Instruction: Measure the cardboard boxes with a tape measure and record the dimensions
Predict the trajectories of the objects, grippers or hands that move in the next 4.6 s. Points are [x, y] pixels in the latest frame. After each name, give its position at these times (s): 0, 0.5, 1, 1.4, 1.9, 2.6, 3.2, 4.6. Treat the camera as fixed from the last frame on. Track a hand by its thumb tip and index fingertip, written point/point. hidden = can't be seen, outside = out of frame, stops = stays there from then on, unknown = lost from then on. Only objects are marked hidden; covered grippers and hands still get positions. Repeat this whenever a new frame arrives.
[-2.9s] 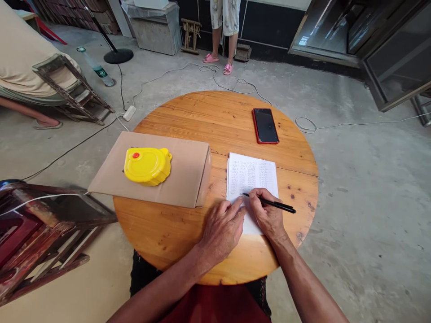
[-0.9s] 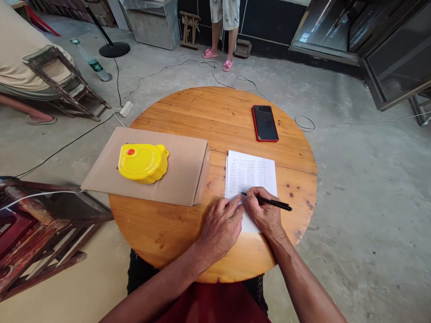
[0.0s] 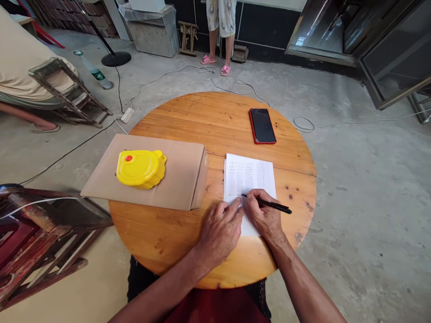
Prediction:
black pen: [268, 204] [268, 204] [271, 203] [269, 203] [269, 203] [284, 200] [291, 213] [240, 185]
left hand: [237, 220]/[245, 208] [237, 220]/[245, 208] [236, 220]/[245, 208] [237, 220]/[245, 208] [237, 219]/[245, 208] [237, 220]/[245, 210] [233, 229]/[239, 218] [219, 262]/[226, 245]
right hand: [249, 195]/[248, 200] [249, 195]/[247, 200] [252, 195]/[250, 200] [250, 195]/[248, 199] [251, 196]/[249, 200] [269, 187]/[265, 186] [279, 204]/[275, 193] [252, 213]/[253, 196]

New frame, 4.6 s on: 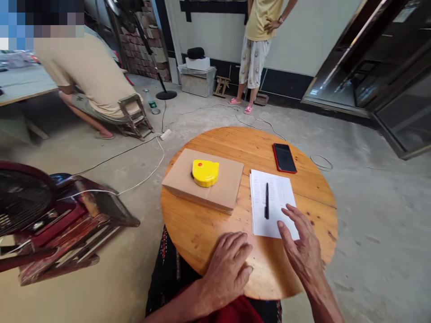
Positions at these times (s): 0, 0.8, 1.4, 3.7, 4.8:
yellow tape measure: [205, 172] [249, 185] [270, 206] [305, 211] [291, 183]
brown cardboard box: [204, 180] [205, 181] [215, 184] [215, 194] [212, 189]
left hand: [248, 265]/[254, 250] [161, 185]/[158, 175] [178, 205]/[178, 189] [200, 217]/[206, 200] [204, 205]/[206, 196]
right hand: [281, 223]/[280, 210] [252, 187]/[246, 178] [283, 207]/[274, 193] [295, 187]/[269, 182] [291, 187]/[265, 182]

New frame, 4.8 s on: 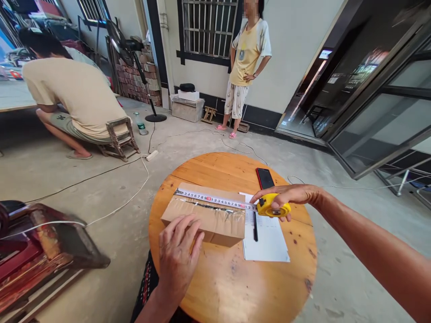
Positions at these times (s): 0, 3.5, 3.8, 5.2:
yellow tape measure: [273, 205] [236, 276] [224, 267] [239, 288]
brown cardboard box: [205, 214] [209, 193] stops
left hand: [199, 231]/[201, 222] [189, 187]/[189, 177] [184, 205]/[179, 192] [176, 197]/[170, 184]
right hand: [274, 210]/[253, 205] [239, 252]/[228, 244] [226, 246]/[220, 241] [236, 293]/[224, 266]

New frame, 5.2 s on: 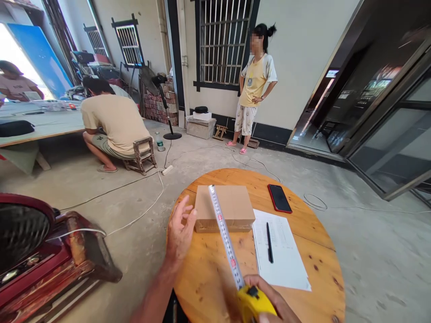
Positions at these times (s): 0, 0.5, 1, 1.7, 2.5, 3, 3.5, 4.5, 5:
black pen: [269, 242] [269, 242] [269, 242] [269, 242] [269, 242] [269, 246] [329, 251] [318, 304] outside
yellow tape measure: [256, 306] hidden hidden [225, 198] [216, 208] stops
brown cardboard box: [224, 207] [224, 207] [224, 207] [224, 207] [211, 214] stops
left hand: [195, 210]/[189, 197] [188, 215]/[185, 208] [214, 243]/[215, 236] [196, 250]/[198, 239] [189, 223]/[177, 210] unknown

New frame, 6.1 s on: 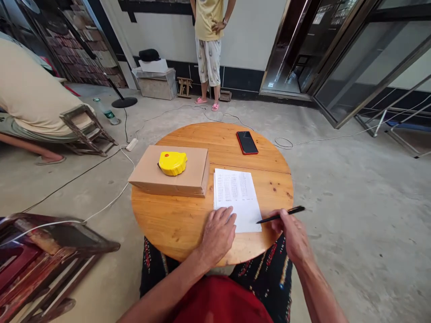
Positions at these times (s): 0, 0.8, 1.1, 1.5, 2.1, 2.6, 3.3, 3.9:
black pen: [281, 214] [256, 207] [255, 205] [254, 207] [256, 205] [259, 203] [253, 204] [254, 204]
left hand: [233, 226]/[238, 217] [234, 224]/[236, 213] [234, 224]/[236, 214] [234, 225]/[236, 213] [234, 226]/[237, 216] [234, 219]/[236, 216] stops
right hand: [282, 209]/[270, 216] [240, 199]/[239, 203] [240, 199]/[238, 202] [240, 201]/[239, 202] [242, 201]/[241, 201] [245, 198]/[241, 200] [238, 200]/[235, 202] [239, 200]/[236, 202]

